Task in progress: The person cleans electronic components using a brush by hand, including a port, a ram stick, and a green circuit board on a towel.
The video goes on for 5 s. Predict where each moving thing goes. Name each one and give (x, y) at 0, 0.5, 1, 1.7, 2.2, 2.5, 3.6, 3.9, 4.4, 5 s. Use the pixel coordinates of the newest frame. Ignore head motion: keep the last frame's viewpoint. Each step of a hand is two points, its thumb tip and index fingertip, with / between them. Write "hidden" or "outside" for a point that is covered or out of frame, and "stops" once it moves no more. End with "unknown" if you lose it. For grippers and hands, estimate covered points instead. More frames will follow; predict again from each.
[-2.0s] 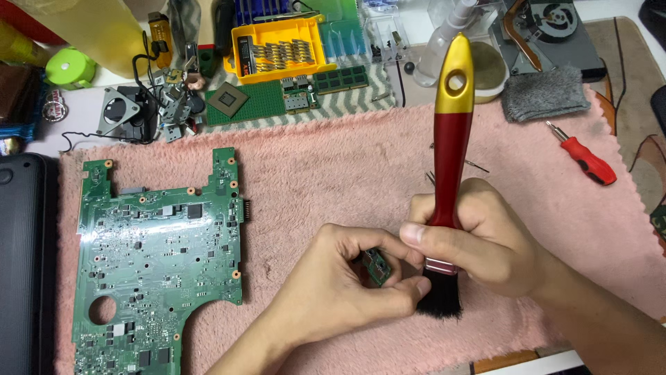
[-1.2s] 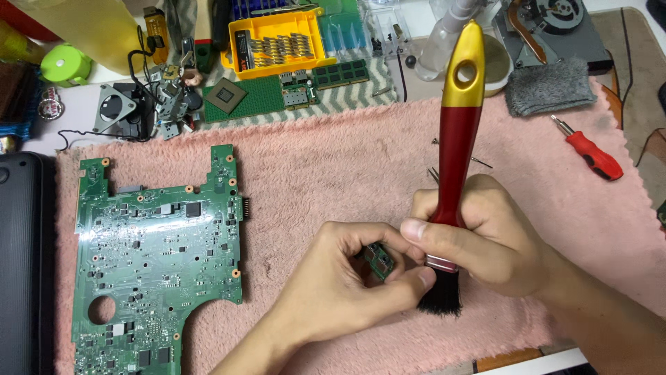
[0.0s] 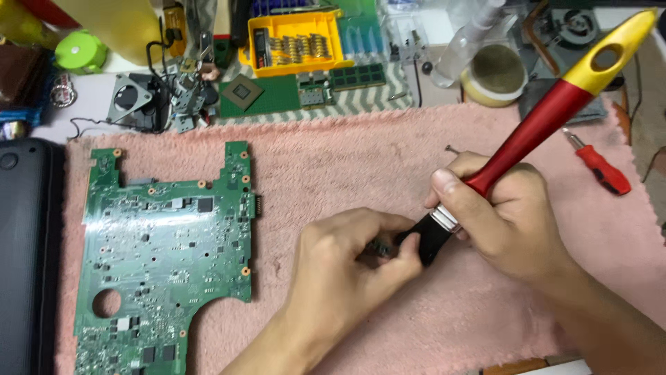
red and yellow paintbrush: (512, 152) (552, 141) (565, 149) (559, 180) (553, 197) (551, 192) (548, 197) (543, 202) (528, 185) (558, 147)
small green port board: (381, 248) (376, 243) (375, 213) (383, 222) (373, 223) (367, 218) (377, 228) (376, 228) (342, 208) (324, 186)
left hand: (416, 243)/(415, 232) (410, 229)/(414, 207) (450, 261)/(415, 196) (440, 248)/(418, 223) (432, 239)/(402, 229) (427, 233)/(406, 200) (428, 238)/(415, 219) (419, 236)/(413, 211) (397, 215)/(387, 200) (399, 219)/(365, 160)
right hand: (442, 176)/(431, 207) (464, 158)/(444, 185) (479, 160)/(459, 190) (472, 186)/(455, 203) (466, 205)/(448, 211) (469, 194)/(451, 199) (469, 202)/(447, 207) (465, 228)/(445, 208) (443, 206)/(419, 180) (466, 165)/(436, 164)

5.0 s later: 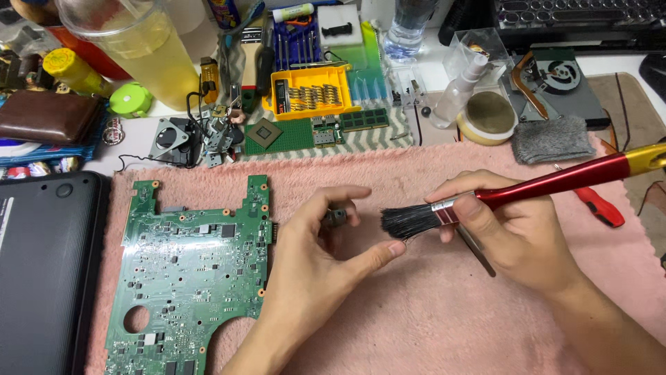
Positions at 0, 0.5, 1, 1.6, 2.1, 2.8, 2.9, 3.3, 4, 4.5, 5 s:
red and yellow paintbrush: (536, 187) (551, 202) (534, 229) (540, 192) (525, 210) (547, 220) (557, 218) (553, 194) (550, 181) (537, 180) (519, 185)
small green port board: (334, 218) (368, 229) (374, 235) (380, 236) (370, 237) (367, 243) (369, 244) (360, 232) (357, 235) (280, 167) (282, 138)
left hand: (401, 248)/(371, 196) (334, 204)/(379, 188) (345, 215)/(394, 197) (357, 226)/(388, 200) (344, 222)/(383, 194) (363, 246)/(393, 200) (365, 247)/(395, 207) (373, 222)/(391, 204) (369, 228)/(358, 209) (284, 155)/(281, 150) (292, 122)/(290, 112)
right hand: (458, 202)/(433, 200) (448, 209)/(452, 197) (418, 238)/(421, 225) (441, 201)/(445, 196) (438, 216)/(427, 212) (485, 201)/(472, 194) (499, 199)/(490, 189) (487, 178)/(473, 180) (464, 172)/(452, 176) (453, 176)/(442, 183) (450, 180)/(439, 180)

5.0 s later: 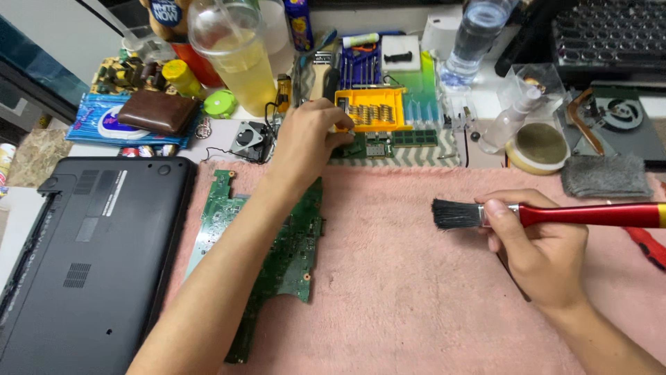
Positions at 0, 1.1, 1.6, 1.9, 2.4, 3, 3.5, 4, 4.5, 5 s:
red and yellow paintbrush: (562, 216) (602, 206) (622, 204) (630, 206) (646, 219) (557, 246) (549, 255) (558, 263) (561, 263) (564, 263)
small green port board: (341, 149) hidden hidden hidden (358, 147) stops
green RAM stick: (415, 138) (415, 138) (427, 139) (434, 139) (452, 213) (438, 233) (440, 235) (441, 236) (439, 233) (437, 230)
left hand: (350, 137)/(349, 128) (409, 155)/(406, 144) (407, 144)/(407, 146) (417, 141)/(416, 139) (436, 212)/(446, 193) (433, 251)/(427, 217) (436, 260)/(425, 206) (427, 257)/(431, 210) (411, 254)/(433, 207) (412, 231)/(428, 205)
right hand: (493, 203)/(482, 202) (513, 192)/(501, 189) (528, 188)/(517, 185) (535, 186)/(523, 182) (557, 190)/(544, 184) (467, 229)/(460, 221) (466, 227)/(456, 210) (478, 230)/(471, 214) (487, 233)/(476, 222) (482, 245)/(472, 247)

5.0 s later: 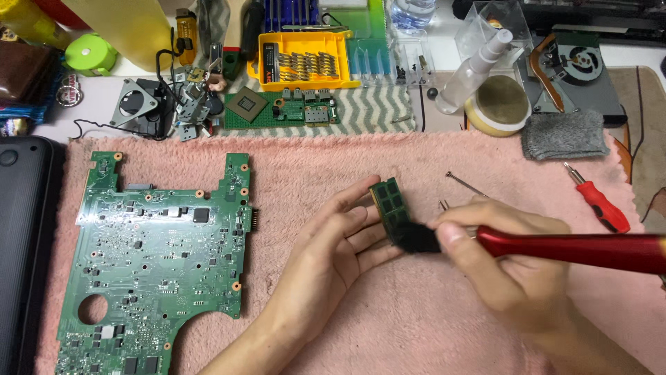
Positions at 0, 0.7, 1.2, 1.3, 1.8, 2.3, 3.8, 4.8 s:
red and yellow paintbrush: (541, 247) (535, 221) (553, 215) (564, 214) (544, 195) (538, 202) (543, 245) (529, 208)
green RAM stick: (392, 210) (387, 211) (390, 216) (388, 216) (393, 219) (404, 232) (401, 226) (392, 219)
left hand: (363, 215)/(382, 178) (388, 236)/(376, 183) (389, 240)/(373, 186) (390, 243)/(373, 187) (393, 249)/(377, 191) (399, 258)/(385, 201) (400, 257)/(391, 206) (395, 252)/(380, 205)
right hand: (446, 229)/(433, 230) (447, 212)/(438, 212) (458, 200)/(449, 203) (472, 204)/(453, 203) (447, 195)/(437, 198) (440, 199)/(430, 202) (435, 212)/(423, 199) (446, 213)/(437, 223)

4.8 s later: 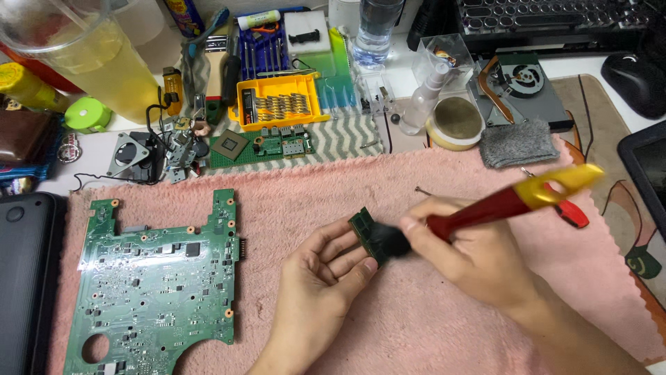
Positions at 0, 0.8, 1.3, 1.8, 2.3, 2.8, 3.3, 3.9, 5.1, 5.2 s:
red and yellow paintbrush: (479, 214) (492, 240) (482, 212) (519, 230) (526, 228) (540, 238) (490, 264) (472, 264) (458, 258) (480, 262)
green RAM stick: (368, 235) (362, 233) (357, 227) (348, 238) (331, 248) (354, 252) (363, 253) (365, 246) (357, 243) (357, 242)
left hand: (374, 265)/(358, 223) (350, 241)/(350, 227) (342, 236)/(343, 221) (320, 224)/(343, 214) (324, 226)/(350, 209) (348, 244)/(356, 219) (353, 256)/(363, 213) (348, 244)/(363, 207) (345, 250)/(348, 209) (345, 249)/(347, 206)
right hand: (409, 225)/(405, 235) (393, 240)/(385, 244) (407, 222)/(398, 224) (425, 221)/(409, 215) (429, 219)/(413, 215) (441, 221)/(424, 212) (404, 240)/(388, 225) (398, 261)/(387, 261) (393, 258)/(379, 254) (401, 250)/(382, 250)

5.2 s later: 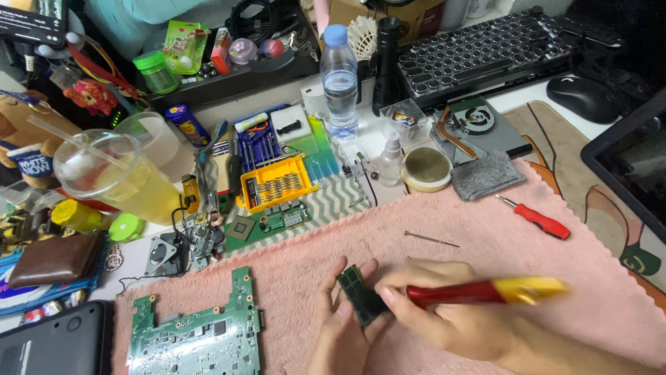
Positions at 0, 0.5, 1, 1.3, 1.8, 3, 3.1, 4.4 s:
red and yellow paintbrush: (458, 294) (460, 299) (446, 299) (455, 298) (458, 294) (452, 311) (461, 292) (484, 245)
green RAM stick: (360, 294) (363, 296) (357, 291) (362, 297) (351, 290) (348, 282) (354, 283) (334, 254)
left hand: (348, 302)/(347, 261) (351, 303)/(353, 265) (343, 293)/(348, 258) (347, 294)/(351, 261) (336, 289)/(341, 255) (315, 294)/(368, 266) (320, 296)/(363, 263) (330, 265)/(330, 247)
right hand: (388, 296)/(376, 298) (387, 289)/(375, 279) (383, 300)/(389, 311) (385, 290)/(373, 284) (389, 292)/(377, 290) (378, 308)/(370, 299) (383, 285)/(370, 275) (411, 255)/(404, 262)

